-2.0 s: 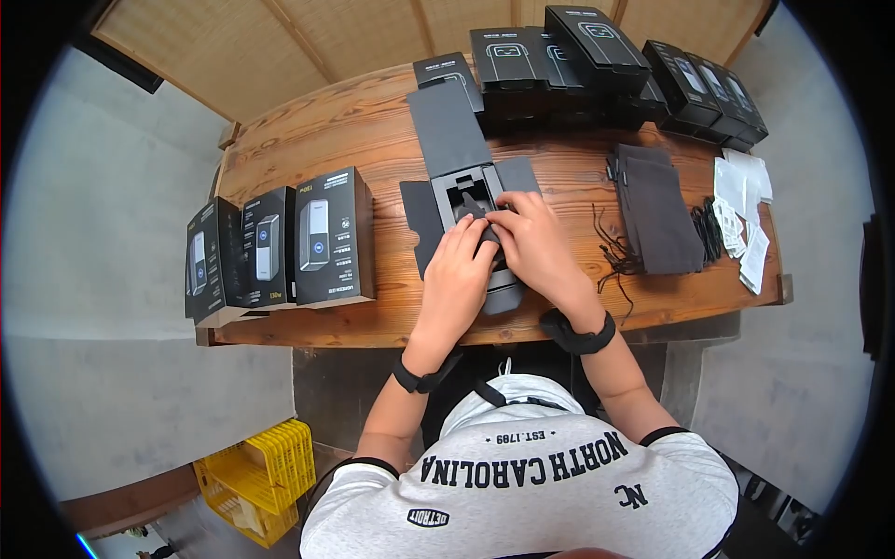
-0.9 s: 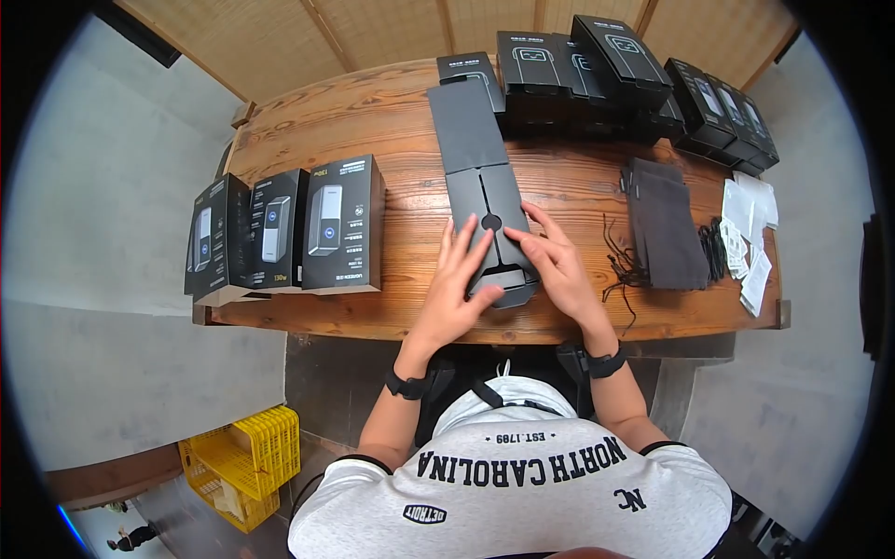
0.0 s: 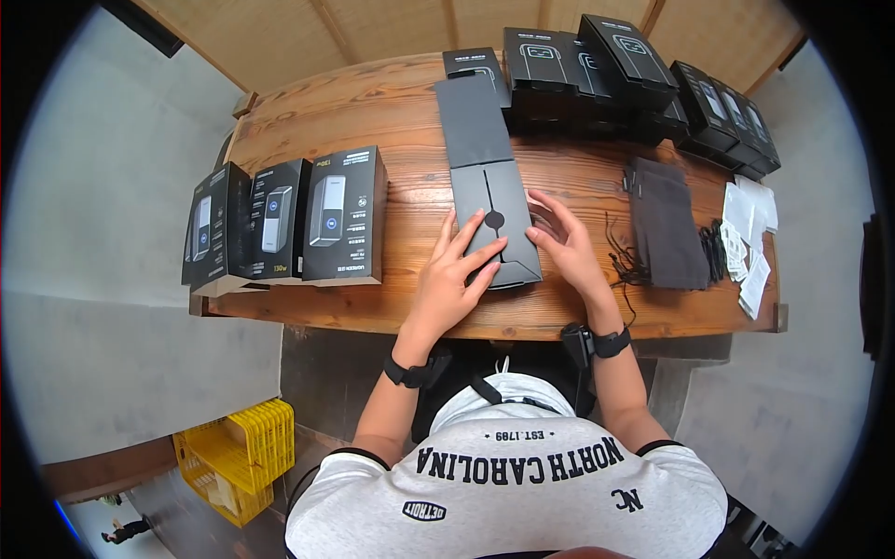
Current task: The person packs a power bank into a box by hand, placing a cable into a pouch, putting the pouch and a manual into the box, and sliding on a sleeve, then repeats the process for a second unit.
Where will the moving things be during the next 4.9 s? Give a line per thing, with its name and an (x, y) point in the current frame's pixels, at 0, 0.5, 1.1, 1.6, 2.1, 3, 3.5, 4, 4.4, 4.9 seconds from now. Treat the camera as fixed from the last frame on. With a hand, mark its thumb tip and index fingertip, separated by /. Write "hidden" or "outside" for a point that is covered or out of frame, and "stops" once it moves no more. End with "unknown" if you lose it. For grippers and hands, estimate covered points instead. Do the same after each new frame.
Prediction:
black inner box with robot face lid: (494, 224) (481, 250) (520, 229) (522, 226) (520, 227) (523, 229) (514, 232) (583, 236) (582, 269) (591, 292)
black printed power bank sleeve: (344, 217) (344, 217) (344, 217) (344, 217) (344, 217) (347, 212) (365, 220) (464, 262) (480, 268) (483, 290)
left hand: (493, 267)/(504, 242) (477, 299)/(492, 275) (499, 279)/(504, 244) (486, 290)/(512, 264) (491, 295)/(512, 267) (381, 247)/(302, 211) (380, 272)/(306, 214) (429, 324)/(419, 233) (441, 314)/(447, 229) (442, 328)/(462, 242)
right hand: (527, 233)/(528, 192) (526, 167)/(505, 154) (529, 295)/(512, 266) (534, 294)/(518, 270) (535, 294)/(521, 273) (498, 283)/(520, 224) (539, 290)/(561, 219) (605, 296)/(625, 228) (618, 315)/(616, 251) (631, 329)/(614, 268)

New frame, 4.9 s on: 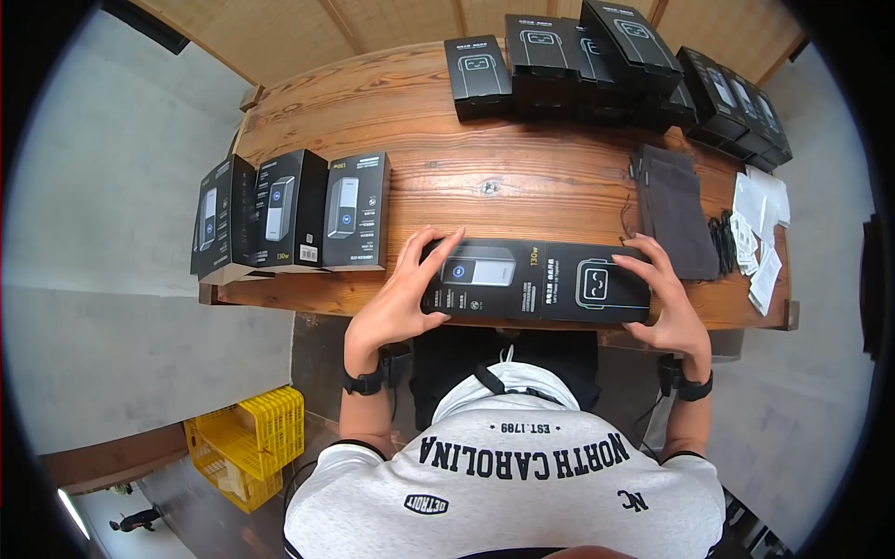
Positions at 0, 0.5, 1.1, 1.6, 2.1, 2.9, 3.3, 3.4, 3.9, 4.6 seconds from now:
black printed power bank sleeve: (484, 278) (505, 274) (444, 209) (438, 178) (394, 101) (384, 94) stops
black inner box with robot face lid: (632, 43) (632, 43) (632, 43) (632, 43) (632, 43) (632, 43) (632, 43) (632, 43) (632, 43) (628, 99)
left hand: (443, 317)/(461, 230) (494, 334)/(485, 244) (472, 242)/(432, 198) (463, 235)/(470, 186) (410, 132)/(403, 108) (462, 125)/(443, 92) (509, 243)/(510, 205) (507, 252)/(509, 215) (510, 272)/(518, 237) (489, 273)/(487, 233)
right hand: (636, 321)/(618, 258) (557, 299)/(558, 215) (587, 237)/(583, 208) (581, 238)/(577, 219) (573, 240)/(569, 224) (596, 273)/(584, 250) (674, 285)/(671, 259) (673, 279)/(671, 258) (652, 109)/(694, 69) (638, 167)/(683, 92)

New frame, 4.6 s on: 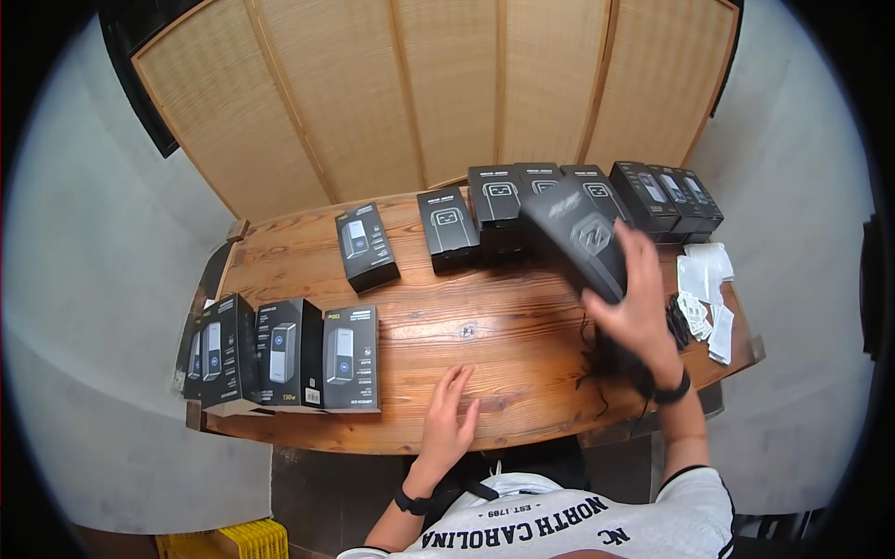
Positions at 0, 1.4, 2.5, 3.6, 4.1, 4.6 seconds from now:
black inner box with robot face lid: (576, 240) (505, 381) (495, 381) (491, 359) stops
dark gray drawstring pouch: (626, 317) (626, 317) (626, 317) (603, 365) (571, 428) (549, 407)
left hand: (478, 403)/(473, 370) (486, 376)/(457, 342) (462, 400)/(468, 374) (520, 428)/(525, 401) (546, 429)/(557, 423) (506, 409)/(514, 400)
right hand: (590, 293)/(618, 222) (529, 414)/(542, 365) (559, 388)/(556, 365) (646, 381)/(644, 365) (636, 365)/(632, 354) (676, 326)/(680, 310)

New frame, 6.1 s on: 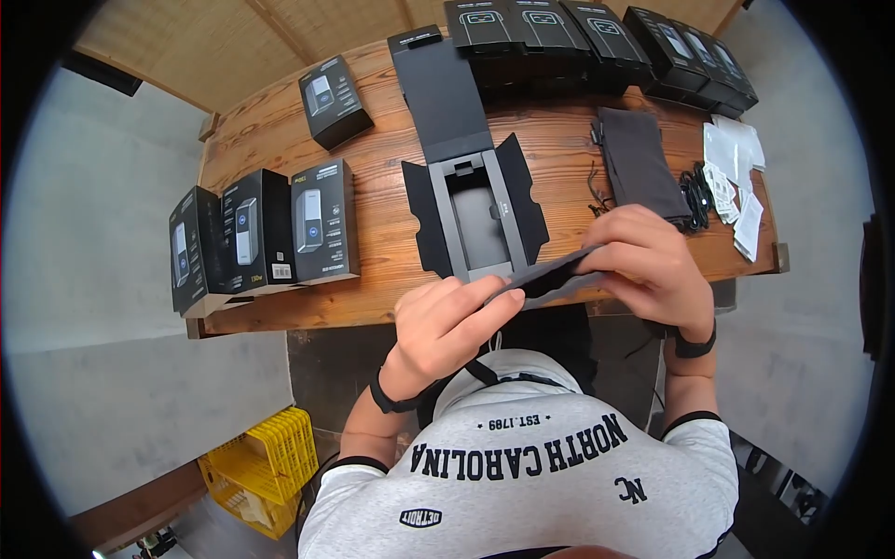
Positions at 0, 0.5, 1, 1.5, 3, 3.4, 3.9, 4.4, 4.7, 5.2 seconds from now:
dark gray drawstring pouch: (548, 279) (562, 282) (599, 290) (590, 329) (472, 204) (472, 198) (477, 210) stops
left hand: (501, 305)/(517, 289) (530, 292)/(528, 278) (479, 281)/(491, 270) (550, 367)/(562, 329) (457, 256)/(462, 248) (477, 255)/(481, 242) (464, 252)/(486, 239) (498, 268)/(507, 245) (516, 272)/(514, 259) (490, 257)/(493, 246)
right hand: (596, 288)/(581, 268) (560, 300)/(561, 257) (585, 301)/(598, 284) (593, 315)/(595, 291) (527, 200)/(494, 184) (502, 228)/(490, 202) (525, 268)/(529, 252) (523, 254)/(522, 242) (568, 242)/(566, 233) (739, 219)/(757, 224)

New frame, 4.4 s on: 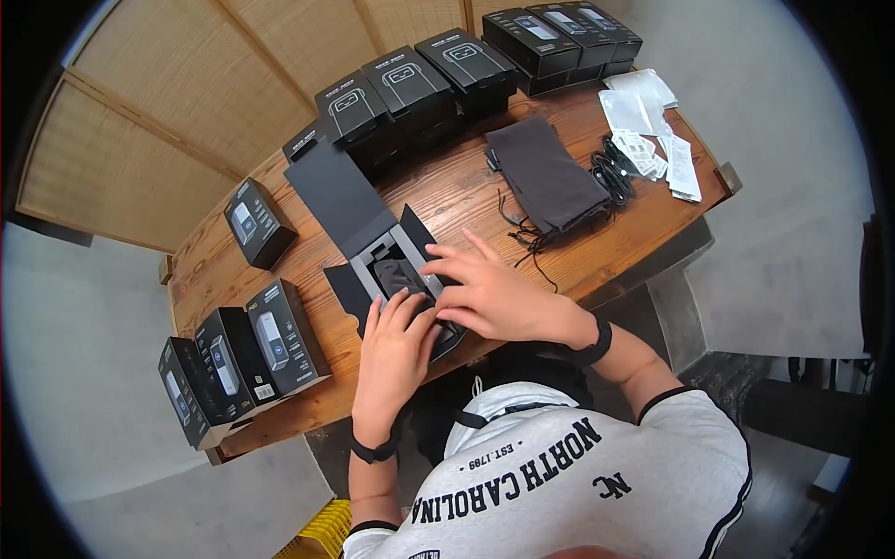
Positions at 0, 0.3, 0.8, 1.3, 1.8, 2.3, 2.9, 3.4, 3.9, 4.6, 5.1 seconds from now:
white paper manual and card: (681, 168) (681, 168) (678, 158) (677, 159) (642, 133) (633, 131) (473, 208) (379, 295) (391, 312) (396, 299) (396, 299)
left hand: (435, 332)/(435, 309) (453, 329)/(444, 319) (426, 324)/(423, 314) (419, 333)/(420, 326) (393, 340)/(396, 330) (384, 349)/(387, 342) (374, 342)/(374, 328) (376, 341)/(377, 327) (404, 353)/(393, 344) (403, 326)/(396, 315) (427, 349)/(370, 300)
right hand: (446, 314)/(444, 303) (481, 288)/(477, 281) (669, 167)/(689, 161) (683, 172)/(694, 171) (656, 139)/(656, 145) (642, 137)/(649, 134) (515, 199)/(514, 185) (407, 286)/(403, 266) (438, 333)/(426, 320) (453, 295)/(440, 256) (442, 314)/(427, 294)

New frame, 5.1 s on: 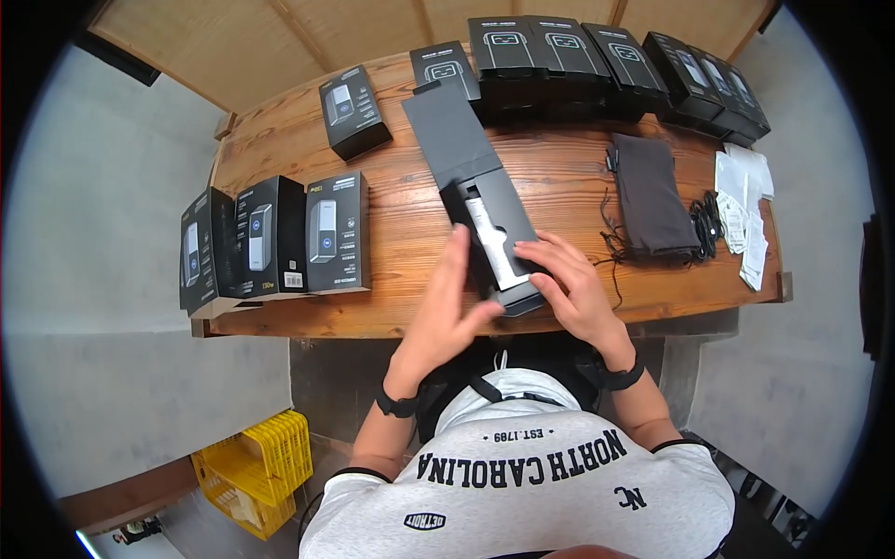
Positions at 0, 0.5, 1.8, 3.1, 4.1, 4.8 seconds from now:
black inner box with robot face lid: (492, 235) (493, 231) (494, 227) (493, 209) (548, 220) (566, 271)
black printed power bank sleeve: (337, 233) (337, 233) (337, 233) (338, 225) (438, 258) (455, 279)
left hand: (500, 304)/(464, 232) (513, 297)/(523, 262) (472, 291)/(471, 247) (371, 246)/(335, 212) (417, 320)/(385, 226) (422, 329)/(418, 228)
right hand: (532, 276)/(524, 251) (543, 242)/(532, 230) (514, 291)/(502, 264) (460, 272)/(457, 243) (570, 273)/(569, 197) (599, 312)/(570, 260)

